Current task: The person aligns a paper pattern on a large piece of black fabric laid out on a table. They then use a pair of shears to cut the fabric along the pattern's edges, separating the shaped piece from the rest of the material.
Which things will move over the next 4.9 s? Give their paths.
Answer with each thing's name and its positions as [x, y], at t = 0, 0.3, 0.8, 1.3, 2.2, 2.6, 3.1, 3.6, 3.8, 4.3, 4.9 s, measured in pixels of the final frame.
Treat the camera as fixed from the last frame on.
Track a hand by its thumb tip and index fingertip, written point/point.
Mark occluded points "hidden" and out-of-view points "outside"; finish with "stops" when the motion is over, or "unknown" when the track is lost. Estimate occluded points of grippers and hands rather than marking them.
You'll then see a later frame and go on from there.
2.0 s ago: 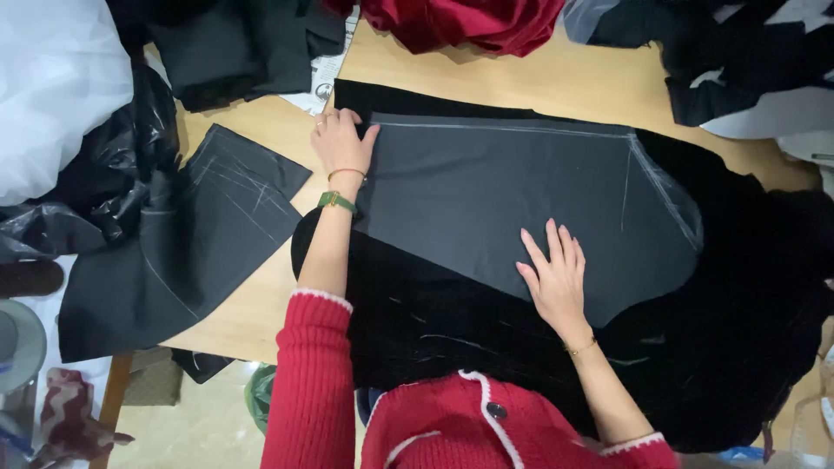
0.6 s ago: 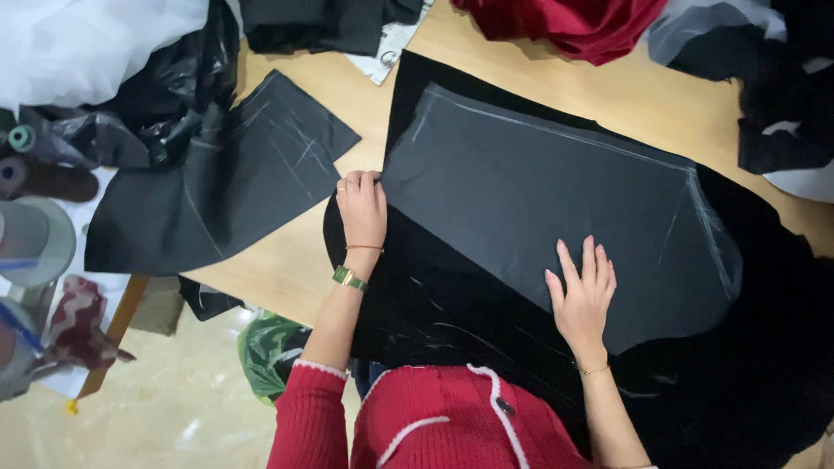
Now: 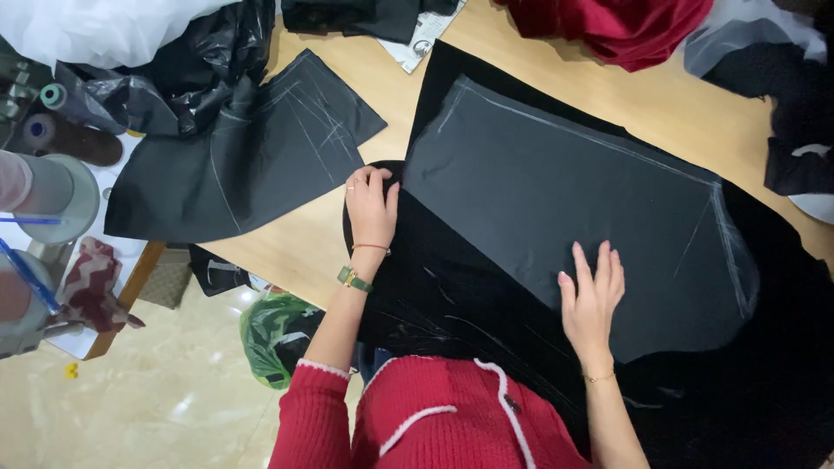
left hand: [395, 184]/[388, 178] [407, 179]/[394, 181] [399, 168]/[392, 181] [471, 184]/[466, 153] [512, 187]/[510, 145] [583, 182]/[593, 140] [555, 156]/[563, 117] [498, 127]/[485, 88] [487, 116]/[472, 80] [562, 260]/[581, 222] [560, 310]/[588, 276]
right hand: [563, 275]/[575, 246] [494, 265]/[496, 239] [481, 244]/[481, 239] [505, 227]/[506, 203] [578, 166]/[595, 132] [590, 162]/[609, 128] [734, 215]/[761, 196] [743, 284]/[767, 265] [773, 301]/[789, 283] [747, 300]/[774, 277] [627, 289]/[657, 260]

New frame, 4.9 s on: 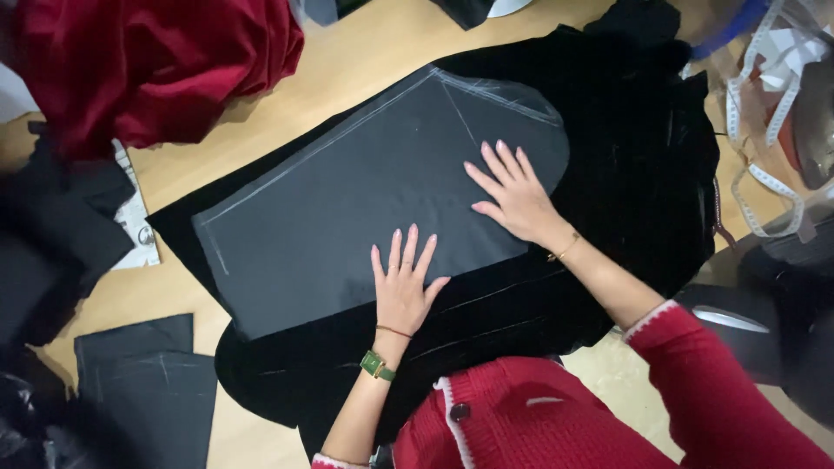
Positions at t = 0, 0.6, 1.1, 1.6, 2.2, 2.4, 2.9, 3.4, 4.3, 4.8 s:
left hand: [450, 278]/[436, 237] [474, 295]/[464, 248] [496, 325]/[485, 279] [468, 305]/[458, 269] [283, 282]/[235, 283] [271, 296]/[220, 299] [256, 312]/[212, 309] [306, 229]/[260, 211] [274, 206]/[241, 182] [360, 178]/[333, 145]
right hand: [471, 208]/[464, 168] [536, 180]/[553, 135] [527, 163]/[532, 122] [469, 243]/[467, 194] [456, 251]/[447, 210] [453, 252]/[445, 210] [451, 253]/[444, 210] [456, 250]/[449, 208] [455, 247]/[446, 206] [401, 172]/[387, 132]

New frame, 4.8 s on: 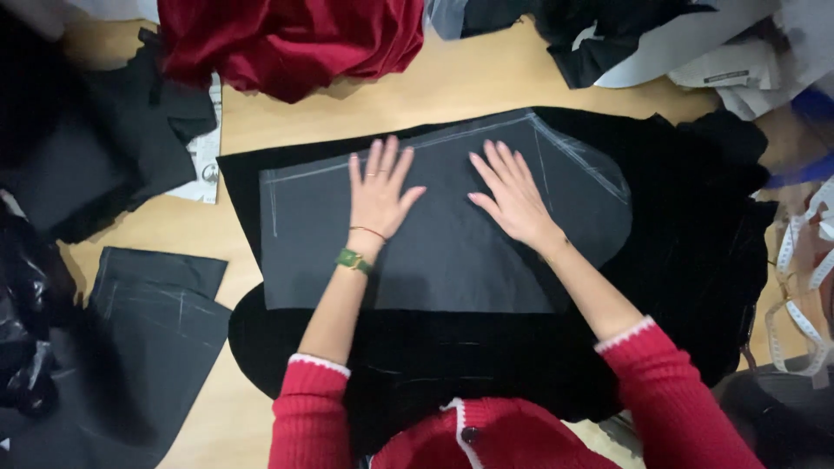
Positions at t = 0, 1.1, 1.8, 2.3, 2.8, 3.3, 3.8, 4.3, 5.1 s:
left hand: [425, 189]/[412, 150] [436, 181]/[427, 143] [437, 180]/[428, 141] [437, 180]/[429, 140] [436, 181]/[428, 141] [436, 182]/[425, 142] [344, 191]/[313, 158] [263, 256]/[222, 238] [254, 316]/[211, 303]
right hand: [470, 198]/[470, 157] [557, 113]/[558, 99] [582, 111]/[578, 104] [613, 105]/[619, 96] [604, 99]/[609, 79] [484, 164]/[484, 126] [503, 167]/[505, 129] [541, 255]/[547, 216] [536, 277]/[544, 237]

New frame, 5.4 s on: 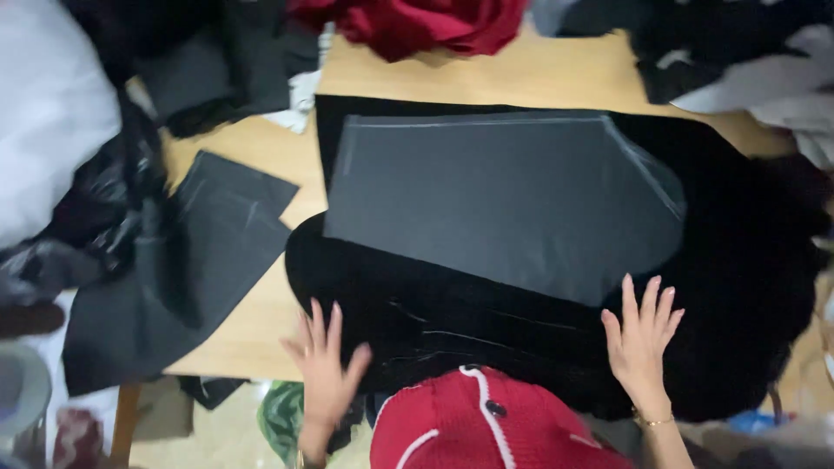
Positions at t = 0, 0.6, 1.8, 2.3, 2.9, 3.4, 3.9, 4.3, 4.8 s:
large black velvet fabric: [573, 322] [573, 322] [583, 324] [588, 317] [615, 307] [612, 309] [606, 308] [600, 311] [591, 309]
left hand: [368, 348]/[338, 306] [397, 383]/[407, 363] [459, 400]/[473, 343] [463, 391]/[484, 363] [511, 401]/[532, 385] [498, 407]/[518, 384] [496, 393]/[503, 374] [482, 380]/[491, 363] [484, 360]/[474, 355]
right hand: [608, 315]/[629, 280] [666, 372]/[719, 362] [714, 307]/[790, 307] [719, 287]/[766, 264] [760, 256]/[802, 232] [714, 338]/[783, 333] [487, 401]/[497, 388] [534, 381]/[520, 375] [707, 461]/outside

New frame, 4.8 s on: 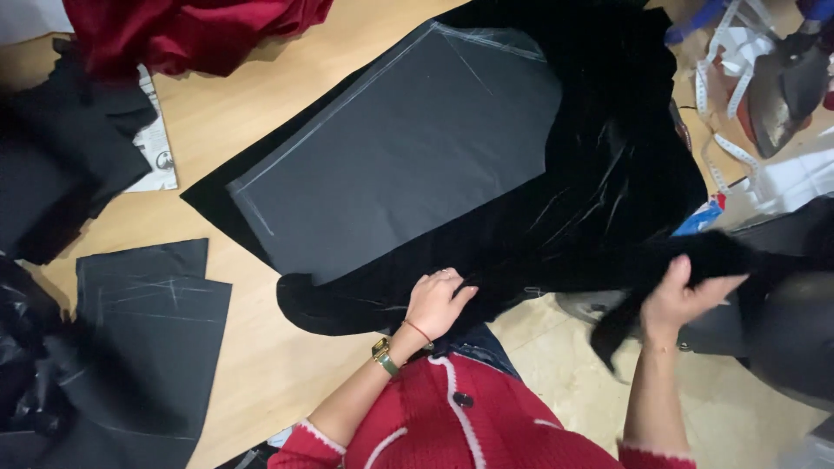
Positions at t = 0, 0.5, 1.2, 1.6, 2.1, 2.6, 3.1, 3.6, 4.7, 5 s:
left hand: [475, 291]/[465, 293] [461, 281]/[475, 264] [498, 314]/[472, 258] [479, 295]/[472, 259] [474, 287]/[472, 256] [477, 300]/[475, 264] [316, 315]/[277, 301] [277, 340]/[277, 341] [323, 316]/[304, 295] [320, 325]/[303, 299]
right hand: [682, 262]/[733, 257] [617, 177]/[622, 185] [566, 268]/[616, 276] [637, 256]/[630, 257] [761, 89]/[763, 81] [565, 283]/[568, 281] [476, 350]/[479, 328] [548, 336]/[589, 334] [482, 272]/[488, 260] [491, 261]/[493, 250]

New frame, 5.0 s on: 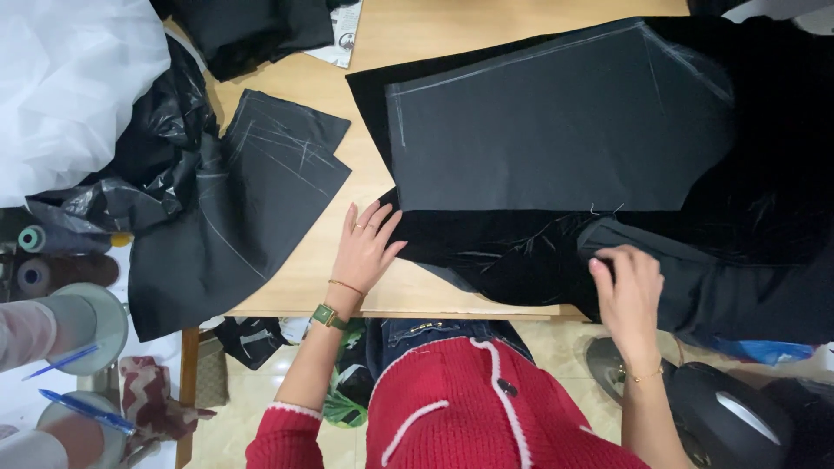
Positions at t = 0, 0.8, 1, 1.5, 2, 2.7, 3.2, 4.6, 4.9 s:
left hand: [408, 242]/[403, 213] [404, 244]/[405, 213] [407, 247]/[413, 227] [417, 261]/[418, 257] [415, 244]/[396, 235] [398, 225]/[400, 190] [397, 211]/[397, 184] [397, 142]/[389, 108] [396, 143]/[387, 108]
right hand: [596, 261]/[599, 253] [686, 249]/[717, 238] [682, 241]/[707, 225] [635, 250]/[621, 244] [649, 242]/[626, 243] [639, 245]/[625, 243] [648, 244]/[632, 241] [739, 114]/[740, 94] [772, 97]/[765, 73]

